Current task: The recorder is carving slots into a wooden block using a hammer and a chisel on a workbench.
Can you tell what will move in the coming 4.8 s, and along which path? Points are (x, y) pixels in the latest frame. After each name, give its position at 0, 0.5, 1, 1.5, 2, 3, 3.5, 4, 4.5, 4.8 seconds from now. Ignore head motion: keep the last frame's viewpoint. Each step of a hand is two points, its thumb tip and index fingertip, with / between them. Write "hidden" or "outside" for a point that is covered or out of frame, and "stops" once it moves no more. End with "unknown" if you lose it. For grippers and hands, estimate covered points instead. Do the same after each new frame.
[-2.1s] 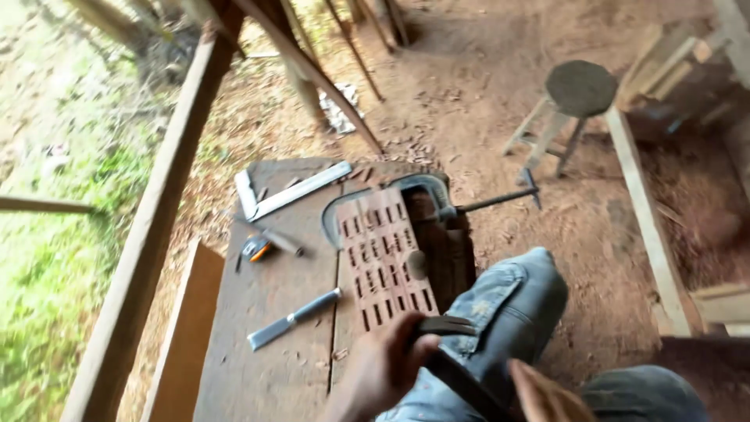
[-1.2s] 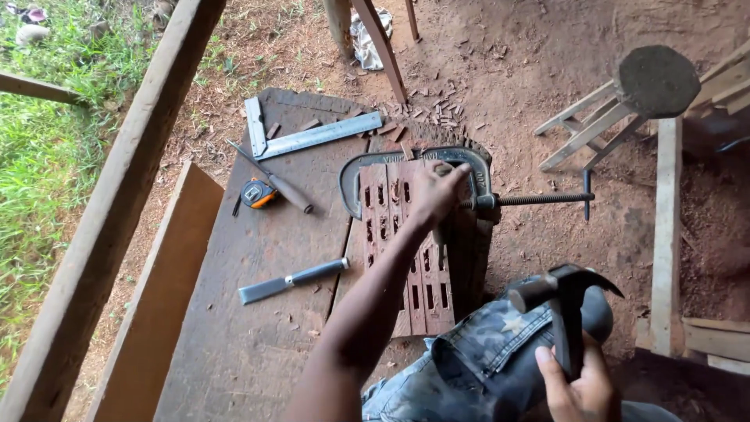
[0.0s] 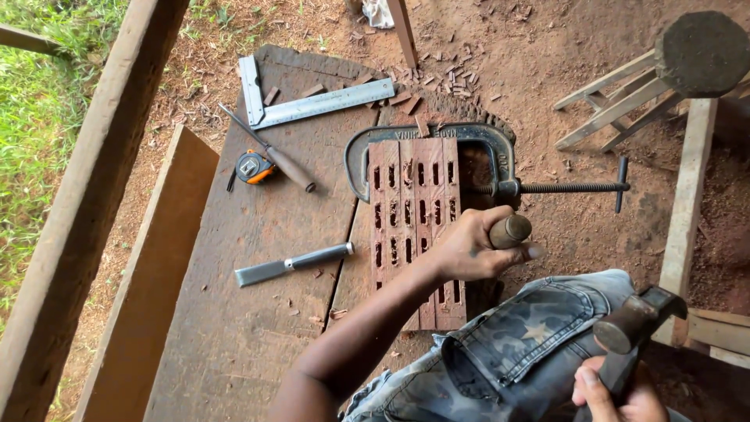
claw hammer: (618, 366) (612, 360) (583, 289) (526, 303) (528, 304) (579, 315) (498, 293) (499, 308) (514, 295) (595, 316)
narrow chisel with round wooden handle: (504, 233) (522, 247) (507, 252) (481, 232) (460, 216) (432, 239) (439, 219) (446, 202) (451, 187) (463, 325)
left hand: (531, 257)/(519, 244) (529, 270)/(533, 250) (521, 272)/(518, 256) (495, 271)/(488, 264) (478, 228)/(471, 225) (467, 250)/(451, 250) (475, 275)/(465, 267) (480, 268)/(460, 263) (474, 203)/(474, 208) (488, 307)/(480, 303)
right hand: (588, 377)/(586, 377) (584, 374)/(579, 372) (586, 344)/(626, 288) (528, 347)/(549, 292) (523, 349)/(541, 296) (560, 354)/(598, 309) (527, 342)/(543, 299) (519, 354)/(530, 309) (515, 340)/(530, 285) (578, 352)/(610, 305)

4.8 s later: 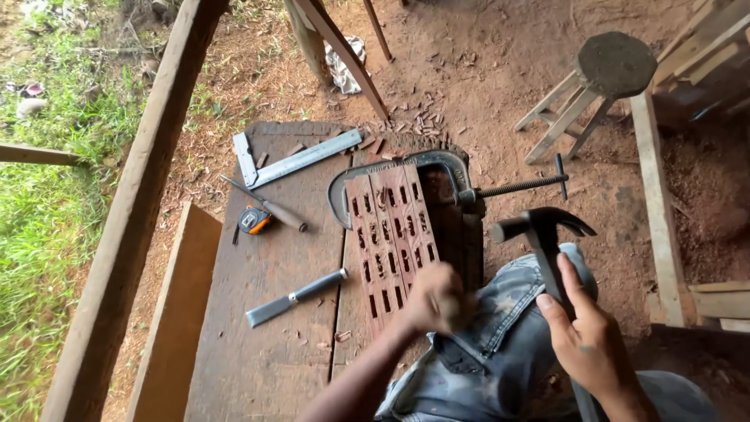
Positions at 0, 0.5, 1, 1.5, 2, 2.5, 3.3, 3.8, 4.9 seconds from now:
claw hammer: (551, 270) (557, 270) (553, 269) (554, 270) (554, 272) (554, 271) (577, 271) (459, 227) (446, 225)
narrow chisel with round wooden handle: (449, 307) (364, 198) (425, 221) (420, 223) (420, 215) (403, 198) (408, 172) (277, 260) (264, 265)
left hand: (467, 286)/(459, 283) (405, 205)/(379, 160) (451, 222)/(439, 221) (446, 223)/(430, 226) (447, 219)/(431, 223) (429, 199)/(421, 207) (434, 168)/(428, 175) (303, 250)/(301, 254) (290, 255)/(287, 258)
right hand: (544, 304)/(560, 258) (547, 303)/(568, 257) (543, 305)/(567, 258) (543, 306)/(567, 257) (541, 307)/(569, 258) (540, 305)/(564, 258) (565, 311)/(591, 261) (480, 244)/(464, 208) (464, 244)/(447, 208)

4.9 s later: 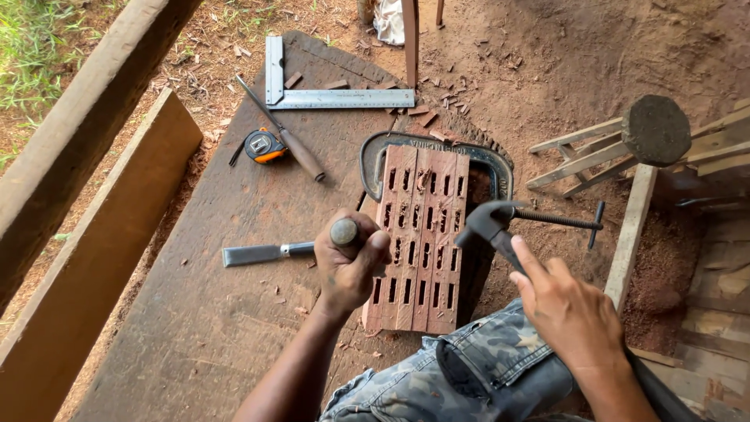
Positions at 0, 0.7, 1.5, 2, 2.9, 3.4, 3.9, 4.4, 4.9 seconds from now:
claw hammer: (512, 253) (606, 331) (603, 345) (611, 359) (610, 364) (611, 356) (527, 293) (549, 304) (537, 312)
narrow chisel with round wooden handle: (347, 234) (481, 211) (530, 216) (541, 216) (556, 222) (530, 243) hidden hidden hidden
left hand: (385, 236)/(375, 237) (511, 230)/(503, 212) (557, 237)/(534, 232) (555, 244)/(547, 236) (570, 246)/(562, 239) (545, 265)/(529, 253) (526, 279)/(522, 265) (513, 280)/(522, 264) (510, 275)/(515, 266)
right hand: (525, 280)/(520, 237) (590, 368)/(619, 333) (592, 377)/(616, 342) (592, 392)/(629, 361) (595, 394)/(624, 358) (599, 389)/(636, 353) (551, 321)/(571, 285) (565, 349)/(571, 320) (542, 354)/(567, 312)

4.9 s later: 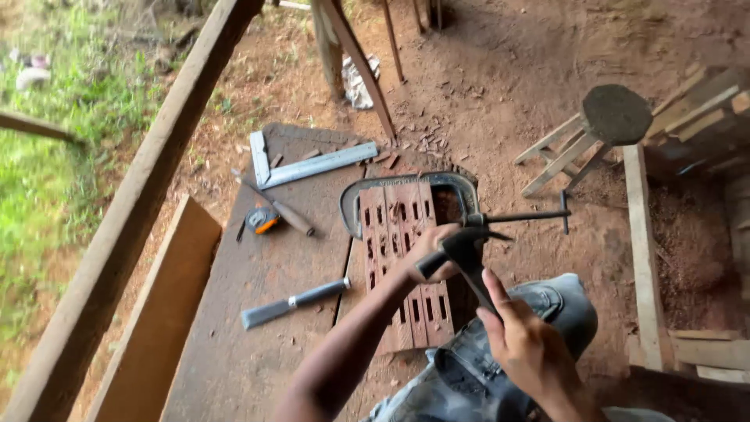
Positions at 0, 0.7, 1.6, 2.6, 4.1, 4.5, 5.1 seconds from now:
claw hammer: (480, 286) (556, 303) (560, 307) (563, 308) (499, 286) (554, 298) (559, 287)
narrow chisel with round wooden handle: hidden (461, 310) (405, 224) (402, 239) (434, 245) (445, 313) (430, 196)
left hand: (463, 262)/(466, 253) (484, 315)/(471, 317) (436, 224)/(430, 224) (425, 231)/(423, 234) (456, 247)/(443, 243) (473, 300)/(457, 300) (432, 185)/(441, 186)
right hand: (495, 323)/(504, 279) (548, 332)/(568, 299) (550, 332)/(574, 300) (551, 336)/(579, 307) (493, 321)/(509, 273) (546, 328)/(564, 292) (552, 318)/(575, 283)

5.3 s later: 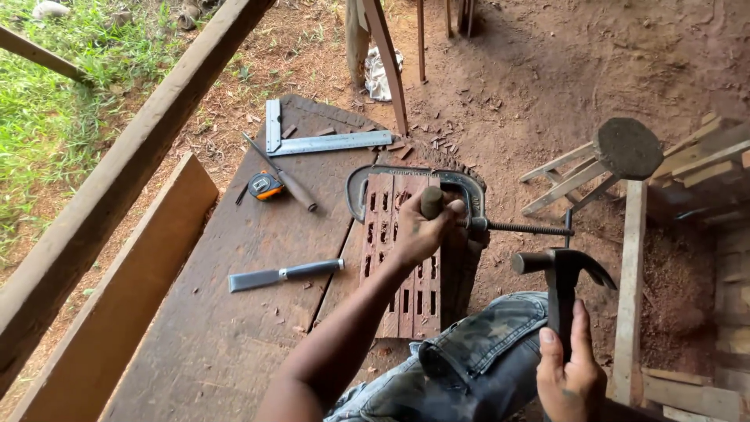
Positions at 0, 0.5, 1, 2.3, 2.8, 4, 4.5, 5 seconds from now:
claw hammer: (561, 307) (581, 304) (606, 300) (488, 289) (556, 290) (554, 293) (544, 296) (542, 290)
narrow chisel with round wooden handle: (431, 203) (412, 203) (428, 215) hidden (489, 272) (551, 216) (362, 322) (344, 337)
wide chisel with black handle: (286, 274) (286, 274) (286, 274) (286, 274) (286, 274) (286, 274) (286, 274) (297, 259)
left hand: (459, 209)/(454, 198) (444, 216)/(436, 221) (447, 230)/(440, 237) (459, 257)/(451, 251) (471, 261)/(453, 264) (443, 215)/(448, 205) (332, 306)/(330, 287) (310, 258)/(308, 254)

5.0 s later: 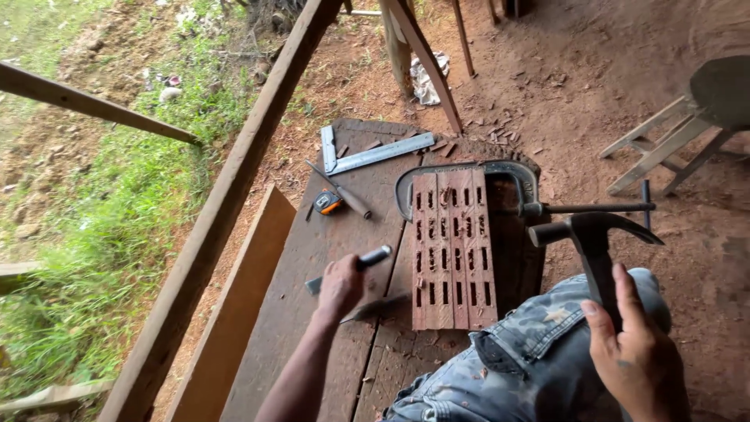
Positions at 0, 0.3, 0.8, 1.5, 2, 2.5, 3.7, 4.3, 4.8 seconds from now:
claw hammer: (599, 277) (595, 278) (598, 276) (622, 280) (616, 277) (616, 276) (619, 279) (619, 277) (656, 280)
wide chisel with black handle: (349, 268) (354, 213) (512, 199) (515, 222) (517, 231) (517, 232) (508, 207) (509, 209) (508, 225)
left hand: (361, 267)/(359, 263) (389, 213)/(369, 197) (527, 219)/(531, 192) (533, 242)/(533, 235) (535, 250)/(525, 243) (536, 250)/(522, 245) (526, 226)/(527, 221) (522, 230)/(531, 221) (523, 246)/(528, 239)
right hand: (589, 308)/(619, 269) (588, 309)/(616, 268) (588, 308)/(621, 266) (603, 309)/(646, 273) (600, 306)/(640, 271) (600, 305)/(639, 270) (603, 307)/(643, 274) (604, 306)/(644, 272) (622, 301)/(658, 249)

